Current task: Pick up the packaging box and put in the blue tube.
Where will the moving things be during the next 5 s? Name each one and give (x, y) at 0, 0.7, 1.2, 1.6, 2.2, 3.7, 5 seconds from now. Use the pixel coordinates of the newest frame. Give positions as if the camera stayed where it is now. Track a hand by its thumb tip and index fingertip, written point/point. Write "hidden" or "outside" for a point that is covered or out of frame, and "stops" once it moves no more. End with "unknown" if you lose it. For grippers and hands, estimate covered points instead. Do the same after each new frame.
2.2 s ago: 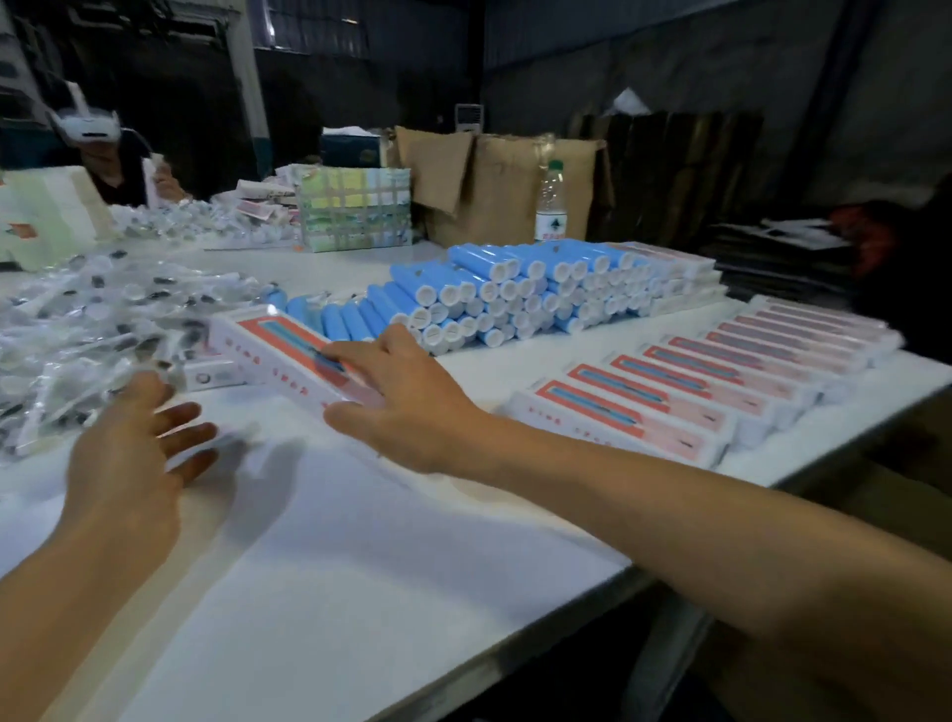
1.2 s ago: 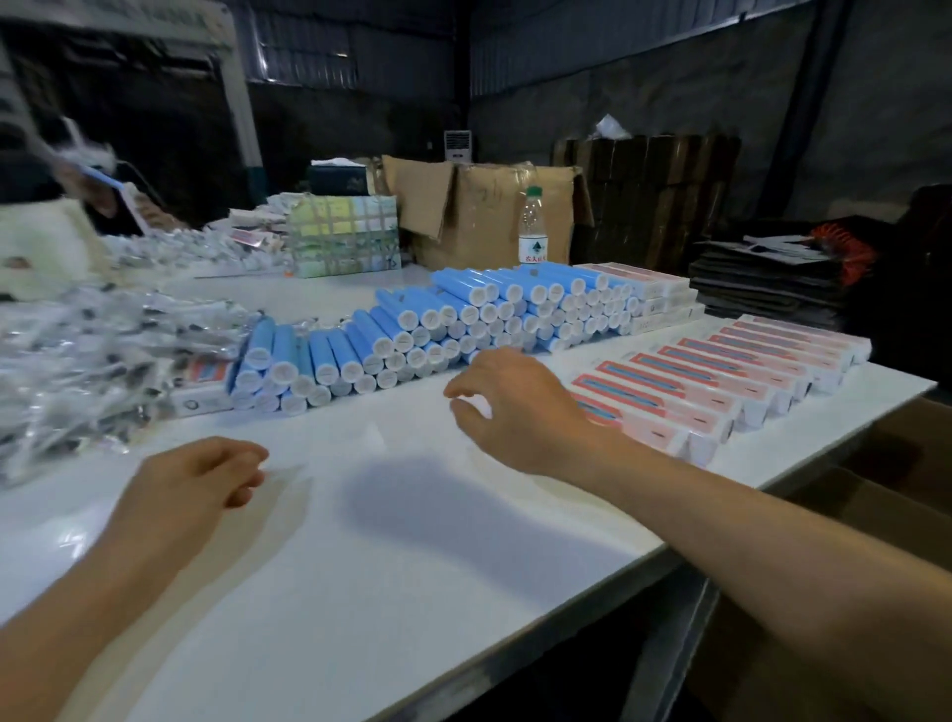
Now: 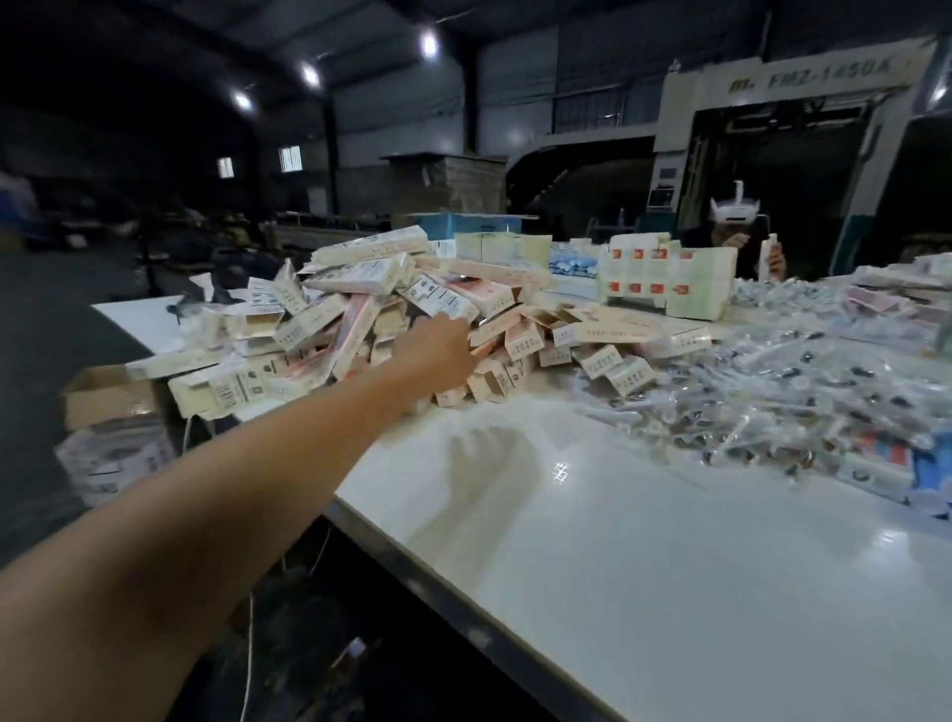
white and red packaging box: hidden hidden outside outside outside outside (915, 604)

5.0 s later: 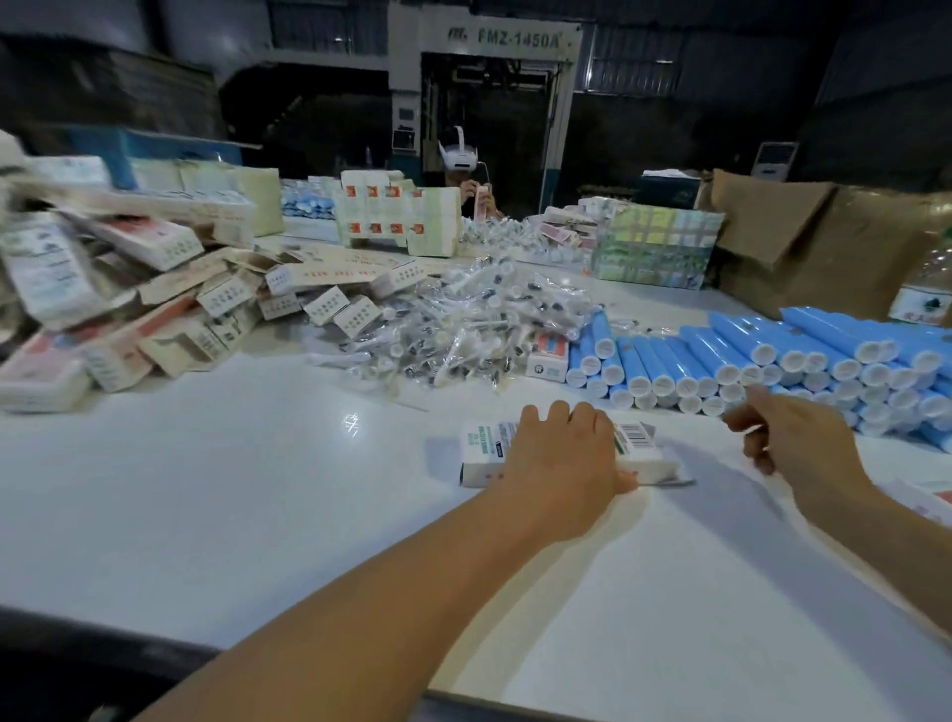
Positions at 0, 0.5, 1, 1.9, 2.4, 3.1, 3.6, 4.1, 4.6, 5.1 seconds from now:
white and red packaging box: (562, 454) (535, 454) (561, 452) (587, 441) (575, 436) (579, 449) stops
plastic-wrapped brush head: hidden hidden (518, 298) (708, 420) hidden hidden hidden hidden hidden hidden
left hand: (634, 464)/(591, 425) (627, 464)/(593, 429) (620, 460)/(586, 417) (666, 450)/(614, 383) (651, 435)/(597, 375) (677, 456)/(624, 387) (676, 447)/(621, 378) (658, 455)/(627, 398) (652, 467)/(614, 395) (648, 481)/(615, 406)
right hand: (747, 389)/(725, 422) (435, 361)/(402, 370) (535, 294)/(525, 290) (705, 394)/(710, 415) (687, 418)/(685, 439) (676, 427)/(652, 431) (693, 396)/(663, 406) (678, 409)/(646, 424) (689, 408)/(663, 395) (692, 420)/(672, 386)

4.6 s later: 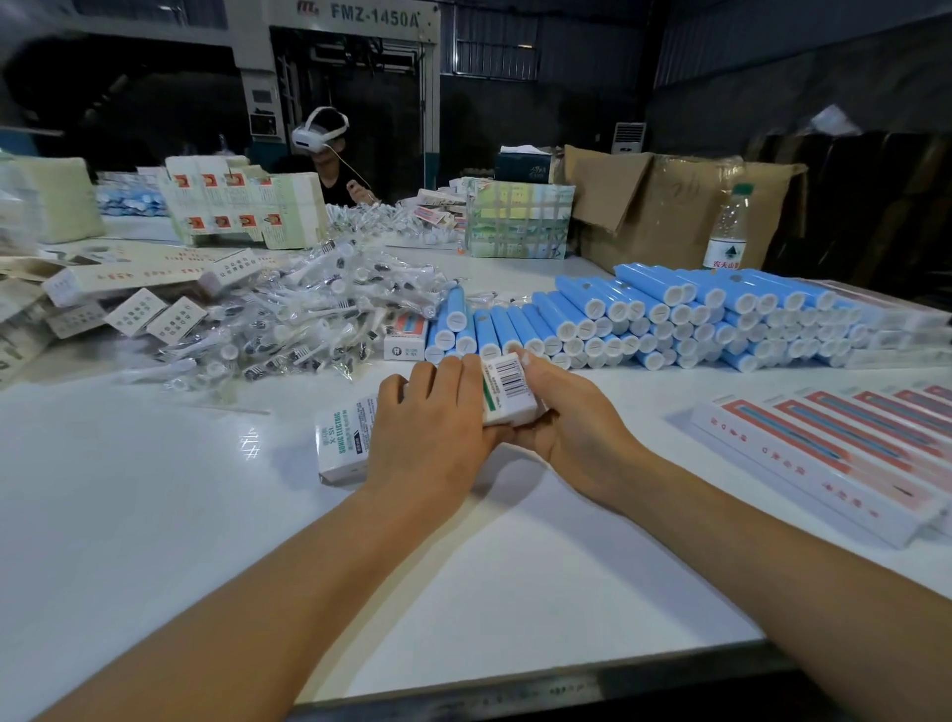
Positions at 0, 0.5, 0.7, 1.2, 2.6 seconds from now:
left hand: (495, 428)/(454, 364) (494, 442)/(456, 375) (493, 442)/(459, 377) (502, 410)/(456, 343) (375, 348)/(415, 366)
right hand: (519, 365)/(494, 357) (525, 376)/(504, 347) (516, 371)/(492, 362) (514, 386)/(514, 404) (422, 442)/(428, 370)

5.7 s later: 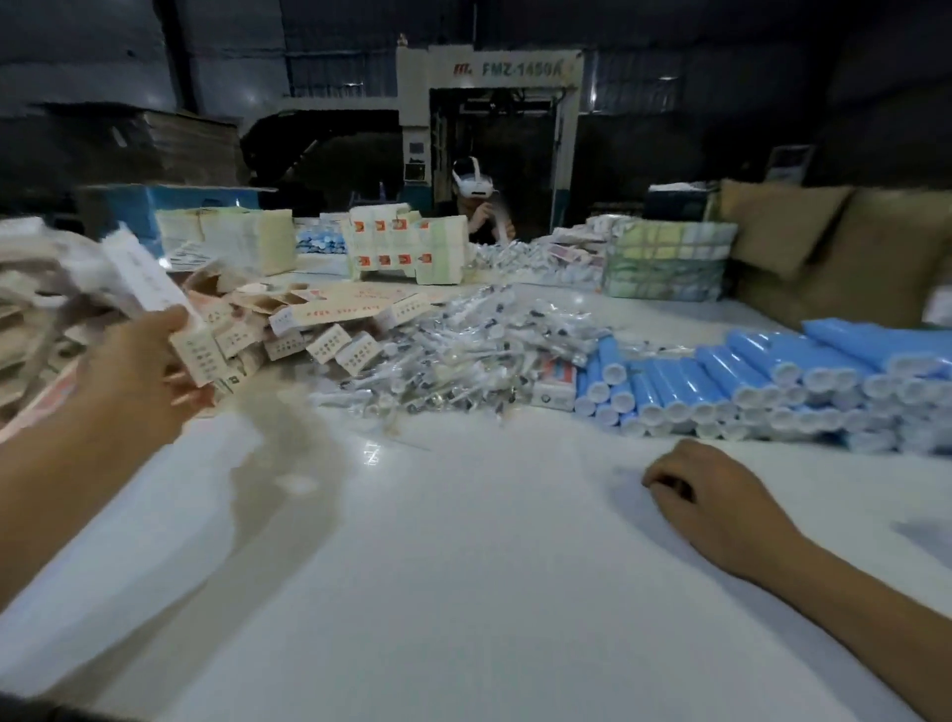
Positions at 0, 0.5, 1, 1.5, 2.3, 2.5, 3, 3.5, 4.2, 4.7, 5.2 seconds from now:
white and red packaging box: (161, 302) (669, 447) (624, 464) (620, 485) (602, 479) (627, 479) (638, 485) (634, 491) (556, 488) (625, 490) (616, 476)
blue tube: hidden hidden hidden (618, 361) (717, 350) (825, 420) (772, 463) hidden hidden hidden hidden
plastic-wrapped brush head: hidden hidden hidden hidden hidden hidden hidden hidden hidden (590, 348) (759, 452)
left hand: (191, 311)/(196, 321) (576, 477)/(586, 443) (659, 478)/(616, 407) (680, 496)/(629, 447) (667, 488)/(620, 439) (671, 484)/(625, 427) (681, 497)/(633, 427) (683, 503)/(639, 434) (669, 497)/(643, 449) (667, 510)/(625, 459) (667, 485)/(617, 420)
right hand: (655, 488)/(647, 501) (789, 410)/(740, 422) (715, 462)/(702, 457) (637, 341)/(646, 355) (714, 337)/(761, 289) (825, 408)/(951, 353) (794, 442)/(824, 439) (801, 428)/(776, 457) (499, 404)/(493, 406) (608, 324)/(614, 319) (813, 445)/(824, 449)

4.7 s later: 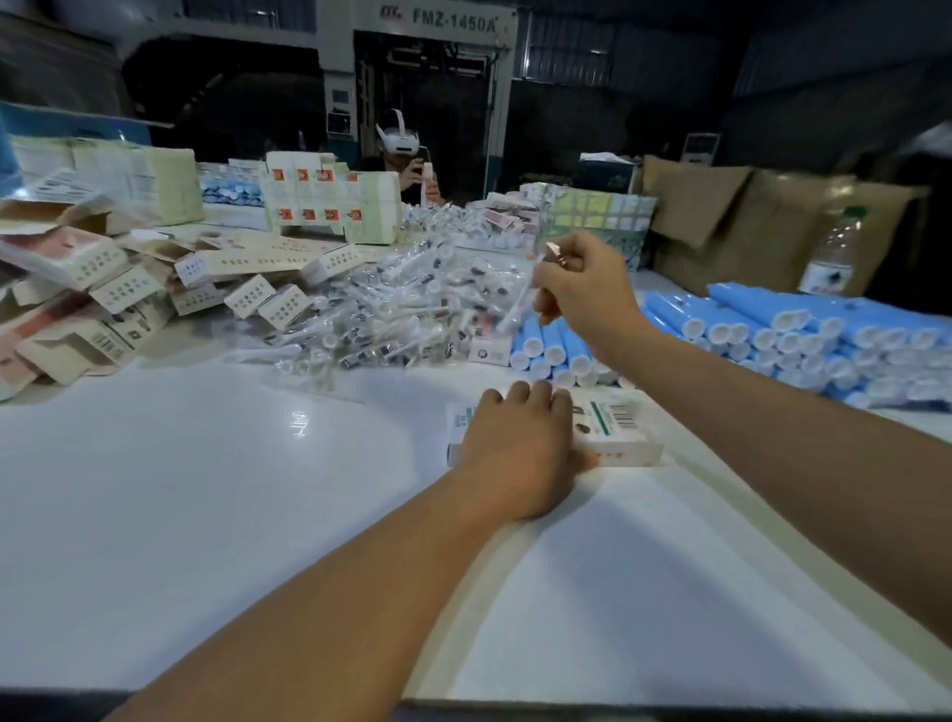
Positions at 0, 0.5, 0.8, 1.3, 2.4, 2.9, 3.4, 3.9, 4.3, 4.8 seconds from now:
white and red packaging box: (553, 432) (564, 422) (589, 428) (558, 415) (567, 438) (567, 419) (576, 435) (570, 432) stops
plastic-wrapped brush head: (524, 298) (667, 394) hidden hidden hidden hidden hidden hidden hidden hidden
left hand: (590, 447)/(554, 404) (591, 423)/(547, 368) (618, 434)/(574, 369) (589, 413)/(532, 358) (606, 433)/(567, 378) (607, 418)/(560, 357) (621, 434)/(575, 372) (609, 430)/(566, 368) (612, 434)/(573, 366) (603, 424)/(563, 361)
right hand: (541, 275)/(547, 269) (709, 386)/(718, 388) (656, 374)/(655, 392) (654, 392)/(650, 398) (637, 413)/(623, 413) (643, 375)/(680, 358) (648, 402)/(636, 413) (643, 399)/(621, 388) (647, 412)/(637, 383) (631, 400)/(622, 380)

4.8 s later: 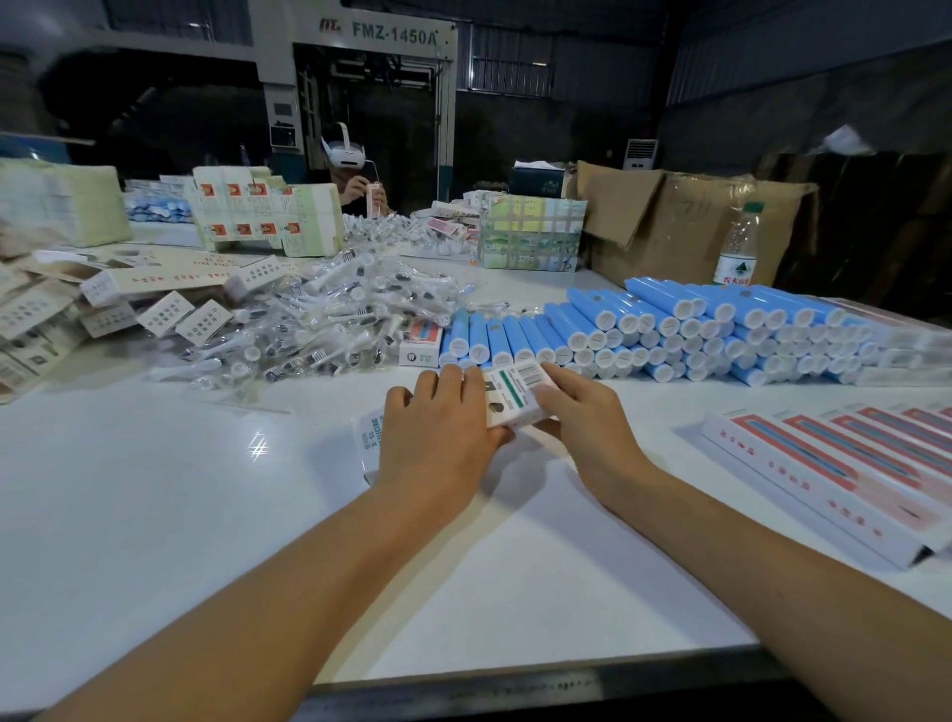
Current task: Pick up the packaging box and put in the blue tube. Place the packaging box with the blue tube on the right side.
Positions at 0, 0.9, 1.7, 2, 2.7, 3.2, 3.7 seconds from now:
white and red packaging box: (461, 415) (459, 406) (464, 377) (616, 419) (928, 493) stops
left hand: (509, 413)/(471, 357) (511, 397)/(469, 349) (410, 336)/(454, 361) (421, 342)/(452, 370) (495, 423)/(507, 434) (506, 444)/(512, 455) unknown
right hand: (533, 389)/(520, 370) (556, 363)/(540, 358) (474, 409)/(477, 351) (605, 437)/(594, 393) (684, 413)/(674, 406) (507, 420)/(504, 436) unknown

